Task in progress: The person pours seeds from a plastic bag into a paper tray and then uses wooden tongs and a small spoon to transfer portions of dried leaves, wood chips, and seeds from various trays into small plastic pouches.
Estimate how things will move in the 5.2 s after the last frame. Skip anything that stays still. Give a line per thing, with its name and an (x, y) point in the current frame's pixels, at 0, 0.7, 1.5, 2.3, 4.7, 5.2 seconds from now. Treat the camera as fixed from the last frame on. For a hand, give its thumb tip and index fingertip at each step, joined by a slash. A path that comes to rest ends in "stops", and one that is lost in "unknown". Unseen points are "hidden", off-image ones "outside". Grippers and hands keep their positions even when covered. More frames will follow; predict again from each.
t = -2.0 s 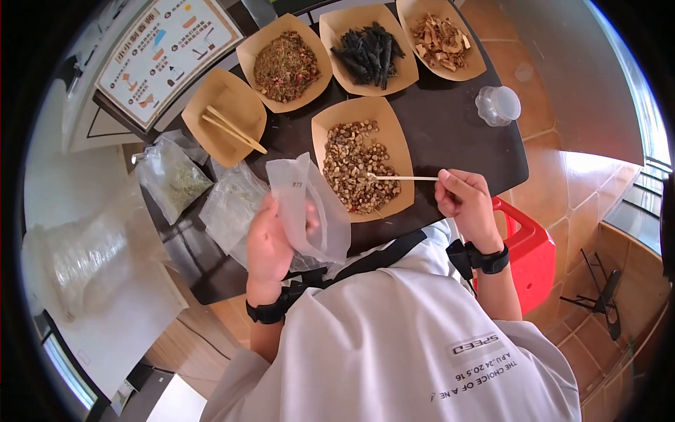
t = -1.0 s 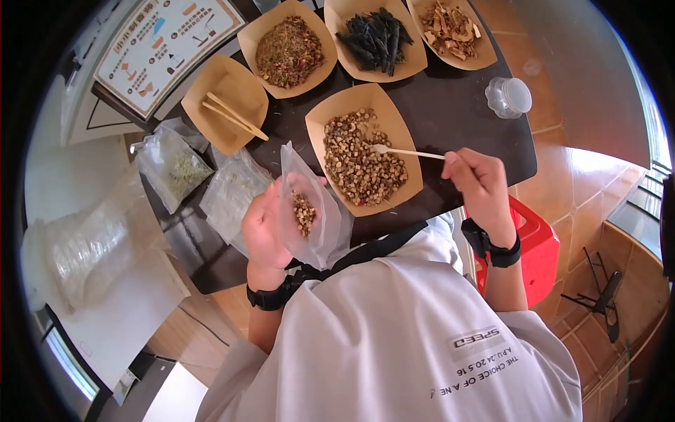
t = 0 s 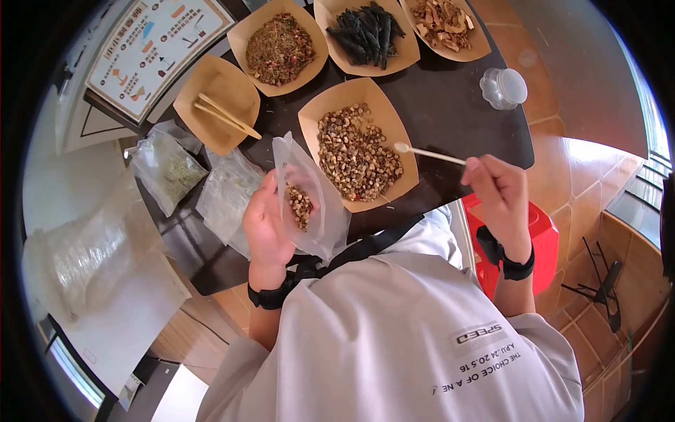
small long-handled pale spoon: (433, 155) (396, 161) (392, 167) (413, 140) hidden (384, 163)
translucent pouch with seeds: (310, 199) (302, 187) (312, 202) (294, 196) hidden (296, 199)
right hand: (470, 164)/(469, 183) (447, 154)/(443, 186) (427, 158)/(425, 187) (461, 142)/(453, 167) unknown

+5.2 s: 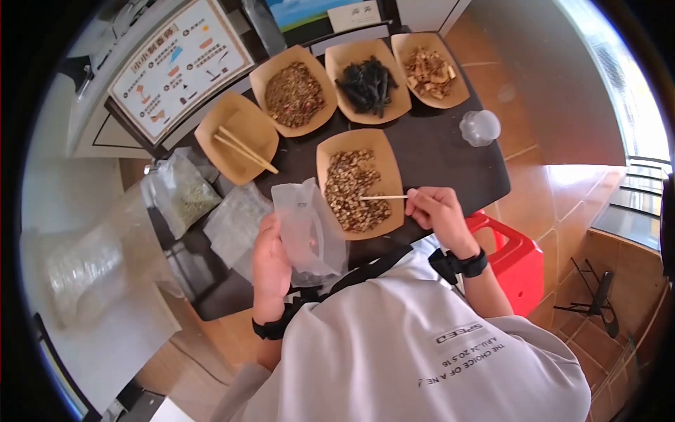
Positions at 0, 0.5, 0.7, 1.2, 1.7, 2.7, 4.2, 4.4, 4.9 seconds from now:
small long-handled pale spoon: (383, 197) (384, 201) (364, 225) (403, 185) (380, 200) (383, 203) (385, 213) (393, 210) (384, 206)
translucent pouch with seeds: (308, 227) (310, 225) (312, 226) (305, 227) (306, 232) (329, 233) (311, 224) (313, 224) (309, 228)
left hand: (270, 218)/(290, 209) (269, 215)/(290, 206) (272, 214)/(295, 205) (267, 213)/(293, 206) (266, 221)/(291, 211) (292, 219)/(314, 211) (273, 218)/(284, 205) (279, 217)/(293, 206) (271, 221)/(287, 211)
right hand: (411, 190)/(410, 214) (423, 192)/(422, 218) (409, 219)/(412, 232) (433, 189)/(434, 209) (413, 192)/(413, 216) (415, 196)/(415, 220) (423, 203)/(423, 228) (431, 211)/(430, 229) (415, 199)/(415, 222)

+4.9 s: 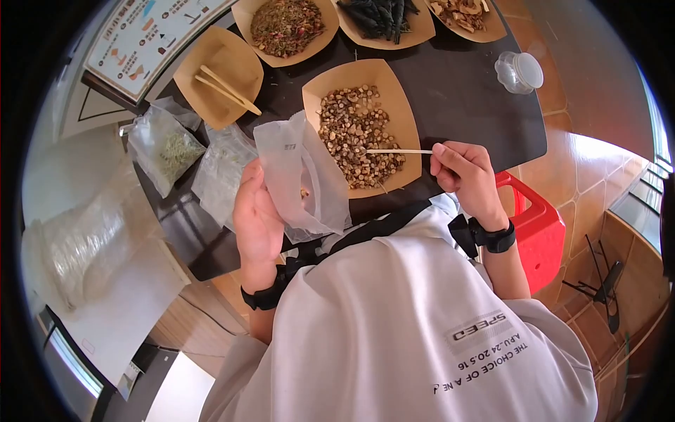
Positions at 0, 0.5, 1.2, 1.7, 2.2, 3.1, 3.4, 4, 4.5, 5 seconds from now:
small long-handled pale spoon: (398, 151) (377, 172) (389, 145) (432, 144) (396, 152) (388, 148) (404, 138) (399, 149) (398, 158) (399, 150)
translucent pouch with seeds: (302, 176) (310, 173) (301, 176) (303, 168) (283, 186) (280, 193) (303, 199) (304, 175) (307, 181) (302, 172)
left hand: (254, 171)/(275, 156) (255, 164)/(284, 148) (236, 169)/(278, 151) (247, 162)/(279, 145) (218, 180)/(259, 161) (227, 173)/(265, 156) (248, 168)/(294, 159) (247, 163)/(281, 149) (250, 164)/(286, 154) (249, 164)/(272, 147)
right hand: (437, 145)/(436, 174) (443, 161)/(439, 186) (435, 129)/(439, 159) (486, 153)/(484, 174) (436, 145)/(437, 173) (426, 158)/(435, 164) (438, 144)/(441, 162) (452, 146)/(449, 179) (433, 156)/(435, 181) (450, 145)/(447, 179)

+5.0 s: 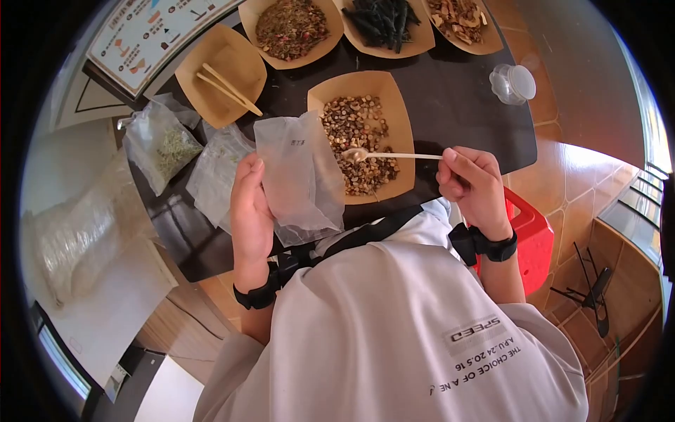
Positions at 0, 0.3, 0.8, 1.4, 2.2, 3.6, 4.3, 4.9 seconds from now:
small long-handled pale spoon: (397, 155) (412, 138) (387, 157) (411, 159) (378, 183) (385, 157) (405, 136) (405, 126)
translucent pouch with seeds: (299, 174) (298, 176) (297, 181) (296, 180) (304, 176) (290, 176) (292, 170) (306, 202)
left hand: (248, 163)/(271, 148) (246, 165)/(279, 150) (242, 169)/(278, 155) (248, 164)/(280, 153) (251, 161)/(280, 148) (238, 167)/(267, 151) (247, 167)/(264, 149) (254, 174)/(286, 162)
right hand: (445, 152)/(442, 184) (457, 150)/(450, 177) (431, 149)/(432, 178) (448, 163)/(447, 184) (436, 180)/(435, 201) (421, 152)/(422, 178) (453, 139)/(444, 166) (443, 146)/(442, 155)

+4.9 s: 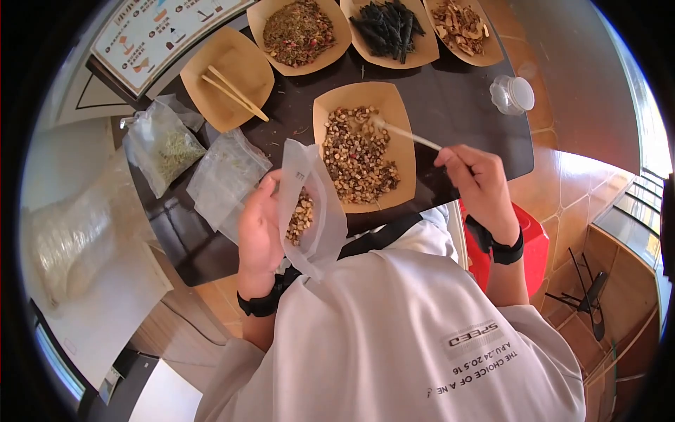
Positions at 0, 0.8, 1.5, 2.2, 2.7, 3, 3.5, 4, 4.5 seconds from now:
small long-handled pale spoon: (409, 135) (376, 195) (408, 162) (398, 165) (396, 161) (374, 193) (391, 175) (389, 193) (380, 180)
translucent pouch with seeds: (310, 208) (314, 192) (287, 204) (305, 205) (299, 188) (314, 183) (313, 194) (308, 186) (292, 196)
left hand: (259, 179)/(291, 168) (259, 176)/(289, 166) (260, 181)/(285, 167) (288, 187)/(304, 167) (255, 178)/(277, 163) (269, 172)/(292, 157) (263, 179)/(290, 163) (262, 173)/(277, 156) (244, 178)/(274, 160)
right hand: (445, 155)/(444, 164) (438, 187)/(430, 210) (447, 178)/(445, 182) (434, 168)/(433, 191) (438, 155)/(441, 184) (431, 202)/(431, 211) (426, 171)/(425, 198) (445, 182)/(444, 210) (416, 196)/(421, 201)

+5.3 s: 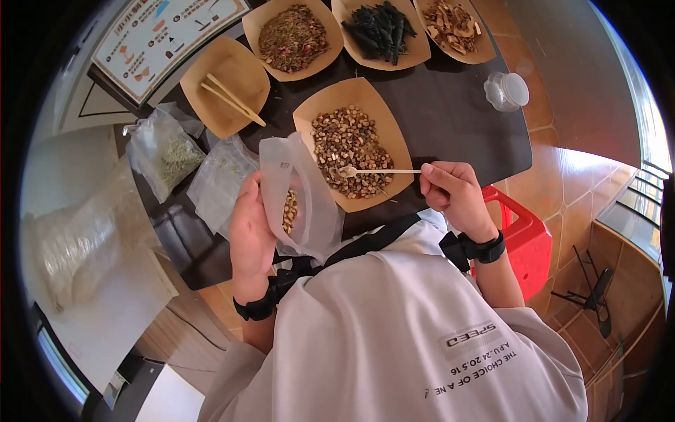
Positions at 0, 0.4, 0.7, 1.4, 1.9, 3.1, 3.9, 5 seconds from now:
small long-handled pale spoon: (384, 171) (384, 190) (399, 176) (379, 188) (379, 165) (385, 175) (390, 177) (381, 168)
translucent pouch with seeds: (298, 196) (307, 186) (317, 193) (304, 186) (317, 197) (303, 197) (312, 198) (313, 206)
left hand: (246, 185)/(275, 166) (257, 175)/(283, 158) (266, 180)/(291, 165) (248, 179)/(271, 162) (259, 180)/(286, 166) (252, 186)/(279, 170) (262, 178)/(290, 167) (263, 185)/(294, 172)
right hand: (427, 163)/(429, 192) (438, 199)/(438, 210) (434, 179)/(435, 200) (436, 180)/(431, 210) (413, 165)/(413, 188) (421, 171)/(420, 197) (422, 175)/(421, 200) (418, 167)/(419, 193)

